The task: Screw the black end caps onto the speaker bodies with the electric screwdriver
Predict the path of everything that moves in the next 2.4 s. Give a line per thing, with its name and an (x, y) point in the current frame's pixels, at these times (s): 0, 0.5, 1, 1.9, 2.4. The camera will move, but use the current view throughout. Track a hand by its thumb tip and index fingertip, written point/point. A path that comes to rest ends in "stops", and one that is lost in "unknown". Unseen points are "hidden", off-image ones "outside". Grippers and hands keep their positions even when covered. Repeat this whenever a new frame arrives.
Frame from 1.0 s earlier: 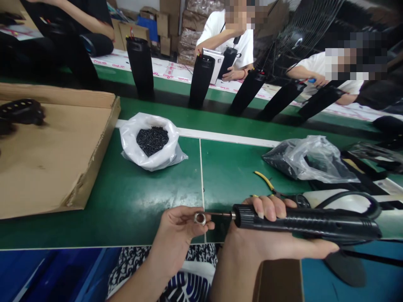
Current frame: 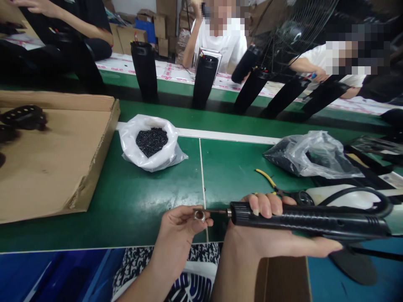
black electric screwdriver: (303, 219) (303, 218) (303, 216) (316, 222) (313, 222)
small silver metal ring: (200, 216) (200, 216) (201, 222) (202, 222) (208, 218)
left hand: (207, 219)/(201, 209) (209, 222)/(203, 211) (204, 220)/(209, 216) (204, 227)/(211, 217) (210, 220)/(216, 214)
right hand: (319, 233)/(282, 206) (340, 229)/(282, 200) (340, 233)/(287, 200) (367, 260)/(290, 200) (342, 250)/(280, 202)

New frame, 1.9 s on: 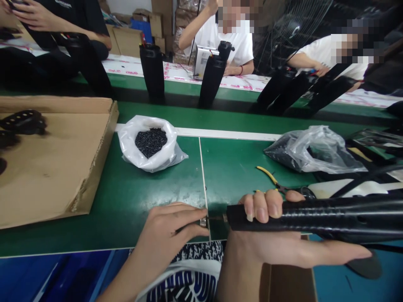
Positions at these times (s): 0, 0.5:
left hand: (206, 226)/(212, 217) (212, 219)/(218, 213)
right hand: (371, 256)/(292, 197) (345, 246)/(281, 199)

